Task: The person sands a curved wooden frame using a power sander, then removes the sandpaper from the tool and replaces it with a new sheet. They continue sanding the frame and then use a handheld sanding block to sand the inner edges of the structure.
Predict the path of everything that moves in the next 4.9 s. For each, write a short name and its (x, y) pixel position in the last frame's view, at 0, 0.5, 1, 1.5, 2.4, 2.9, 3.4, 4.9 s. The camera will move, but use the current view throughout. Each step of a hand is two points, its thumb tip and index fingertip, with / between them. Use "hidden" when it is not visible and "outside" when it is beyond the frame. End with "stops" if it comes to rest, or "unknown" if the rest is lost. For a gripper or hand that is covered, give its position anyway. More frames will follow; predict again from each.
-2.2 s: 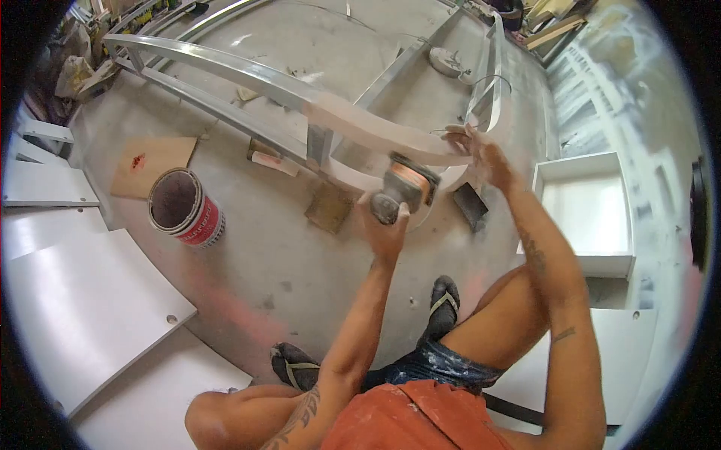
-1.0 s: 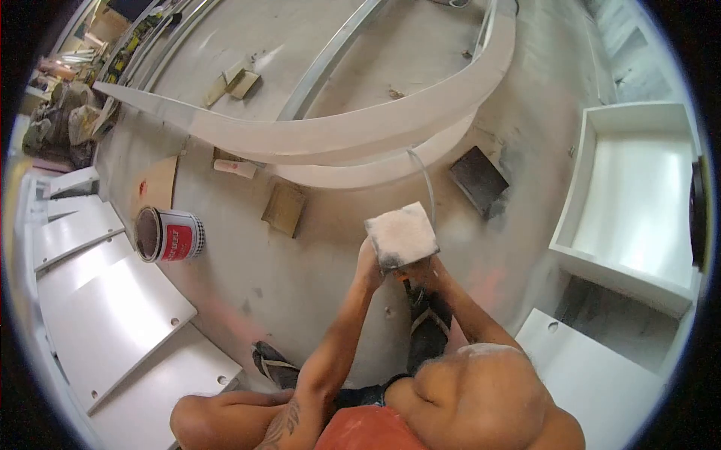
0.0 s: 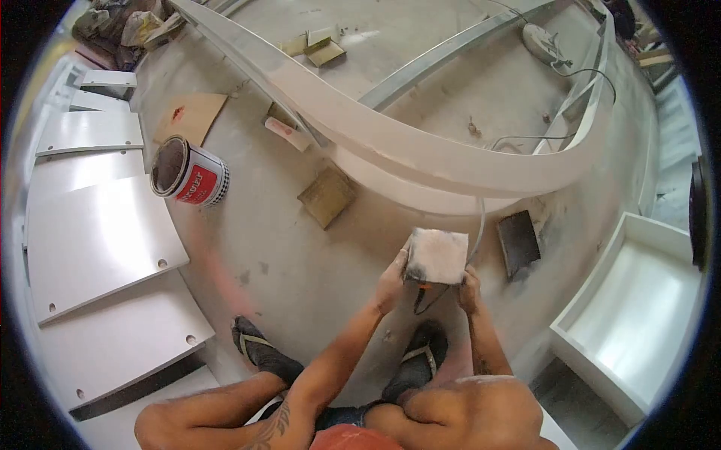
orange and grey corded palm sander: (435, 265) (433, 266) (434, 266) (440, 274) (429, 282) (415, 282) (407, 277) (393, 253)
worn dusty sandpaper sheet: (437, 255) (435, 256) (437, 258) (443, 280) (432, 291) (417, 274) (408, 271) (394, 246)
left hand: (403, 246)/(417, 237) (399, 223)/(425, 221) (394, 213)/(432, 224) (392, 239)/(433, 241) (409, 245)/(414, 248) (406, 243)/(410, 243) (408, 245)/(405, 240) (372, 226)/(390, 218)
right hand: (450, 270)/(448, 259) (451, 270)/(452, 252) (434, 269)/(437, 256) (445, 265)/(437, 257) (435, 278)/(427, 268) (436, 277)/(426, 269) (413, 285)/(420, 249) (409, 262)/(420, 227)

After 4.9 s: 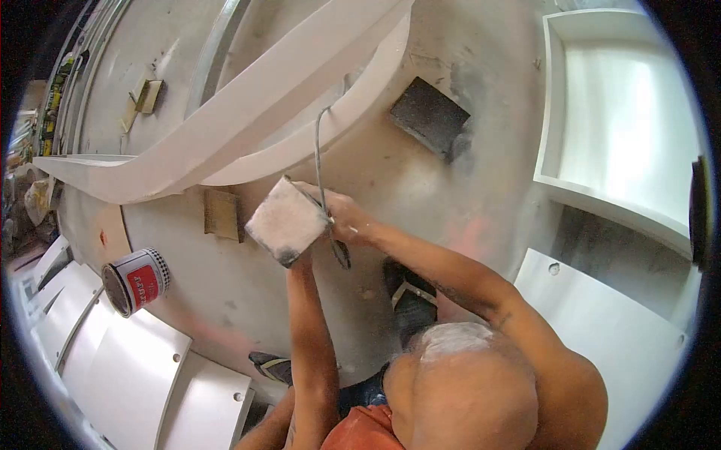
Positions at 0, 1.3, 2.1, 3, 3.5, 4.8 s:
orange and grey corded palm sander: (291, 227) (305, 220) (310, 213) (314, 216) (308, 215) (303, 216)
worn dusty sandpaper sheet: (287, 220) (295, 208) (303, 203) (306, 202) (303, 202) (297, 205)
left hand: (256, 217)/(271, 195) (280, 218)/(268, 199) (284, 216)/(284, 192) (279, 209)/(285, 182) (285, 207)/(285, 192) (278, 205)/(285, 194)
right hand: (308, 227)/(294, 185) (319, 181)/(302, 163) (349, 199)/(353, 192) (319, 191)/(335, 197) (320, 202)/(326, 178) (315, 194)/(331, 184)

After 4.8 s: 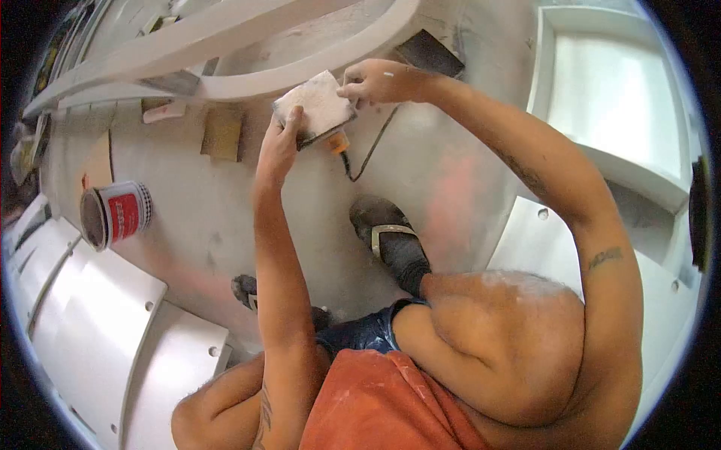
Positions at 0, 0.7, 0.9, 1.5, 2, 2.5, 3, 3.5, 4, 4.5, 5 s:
orange and grey corded palm sander: (319, 118) (317, 119) (329, 118) (318, 121) (324, 123) (328, 118) (340, 123) (330, 121) (310, 114) (314, 110) (317, 104)
worn dusty sandpaper sheet: (314, 107) (307, 108) (321, 108) (309, 114) (315, 107) (315, 96) (330, 106) (307, 103) (272, 104) (271, 106) (279, 92)
left hand: (298, 102)/(299, 104) (295, 105)/(292, 103) (309, 101)/(301, 100) (294, 109)/(298, 104) (287, 108)/(292, 101) (299, 112)/(298, 92) (300, 118)/(306, 96) (320, 148)/(293, 123) (296, 127)/(277, 104) (307, 122)/(281, 110) (304, 109)/(286, 102)
right hand: (339, 90)/(349, 92) (316, 84)/(335, 84) (334, 87)/(352, 90) (317, 93)/(337, 90) (347, 92)/(338, 84) (348, 94)/(322, 84) (343, 81)/(315, 89) (361, 115)/(346, 91) (351, 116)/(341, 92) (340, 113)/(335, 88) (343, 107)/(351, 97)

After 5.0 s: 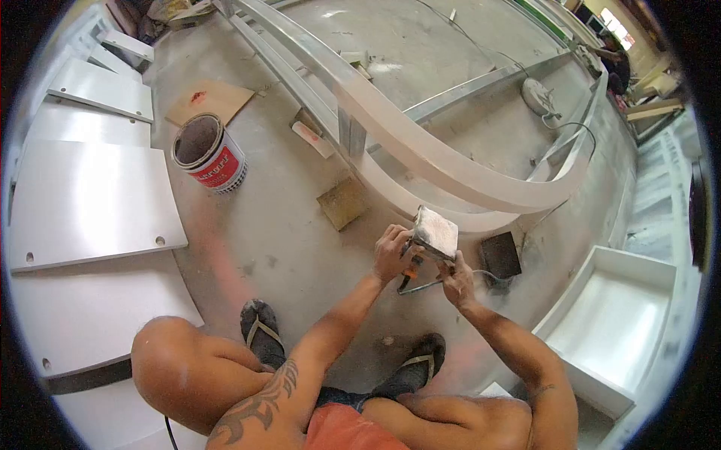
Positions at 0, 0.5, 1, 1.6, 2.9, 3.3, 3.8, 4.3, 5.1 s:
orange and grey corded palm sander: (428, 245) (421, 251) (432, 246) (432, 253) (441, 256) (437, 255) stops
worn dusty sandpaper sheet: (435, 232) (437, 230) (446, 210) (442, 220) (404, 63) stops
black sandpaper sheet with yellow Hippo backing: hidden hidden hidden hidden hidden (507, 263) (507, 306) (504, 298) (515, 320)
left hand: (422, 244)/(414, 229) (403, 245)/(393, 243) (408, 257)/(406, 252) (411, 244)/(404, 234) (447, 249)/(444, 227) (446, 246)/(440, 225) (443, 243)/(438, 224) stops
right hand: (439, 258)/(446, 255) (433, 264)/(436, 252) (468, 221)/(468, 216) (481, 201)/(476, 197) (525, 271)/(530, 264) (518, 267)/(524, 261) (519, 311)/(519, 306) (518, 301)/(516, 294) (521, 335)/(529, 336)

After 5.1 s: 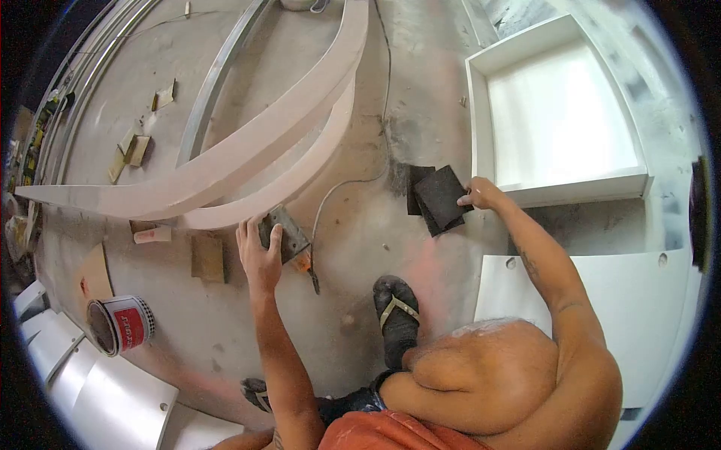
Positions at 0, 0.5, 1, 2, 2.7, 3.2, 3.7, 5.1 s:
orange and grey corded palm sander: (286, 237) (285, 241) (288, 258) (285, 246) (292, 245) (288, 248) stops
black sandpaper sheet with yellow Hippo backing: (443, 195) (401, 144) (282, 231) (248, 206) (256, 204) (259, 203) (263, 203) (257, 205)
left hand: (277, 225)/(262, 212) (257, 227)/(252, 223) (262, 229)/(236, 211) (243, 232)/(243, 224) (251, 245)/(256, 240) (250, 243)/(256, 237) (253, 242)/(258, 240) (251, 244)/(254, 243)
right hand: (462, 202)/(472, 195) (419, 158)/(424, 98) (289, 208)/(280, 188) (269, 203)/(267, 191) (286, 202)/(287, 208) (295, 208)/(289, 208) (299, 205)/(292, 205) (299, 212)/(297, 213)

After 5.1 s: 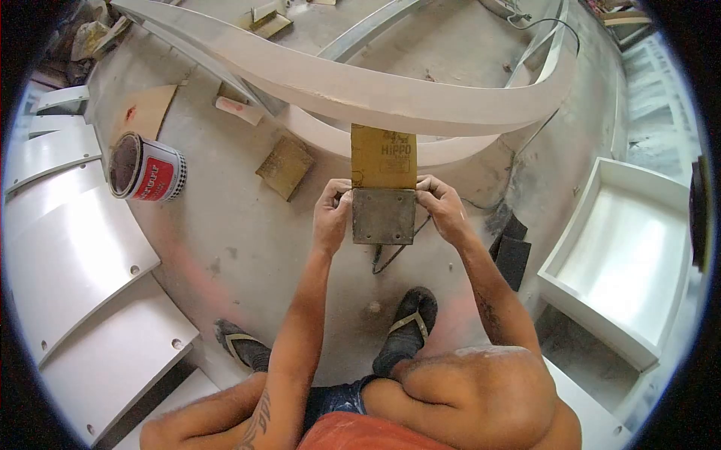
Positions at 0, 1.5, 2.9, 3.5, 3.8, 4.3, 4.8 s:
left hand: (352, 188)/(354, 188) (367, 193)/(361, 191) (348, 199)/(351, 196) (346, 199)/(349, 194) (343, 198)/(348, 193) (357, 200)/(351, 195) (355, 195)/(349, 178)
right hand: (416, 190)/(413, 190) (418, 183)/(417, 184) (414, 183)/(413, 184) (414, 191)/(411, 187) (414, 191)/(411, 185) (396, 193)/(404, 187) (400, 192)/(409, 186)

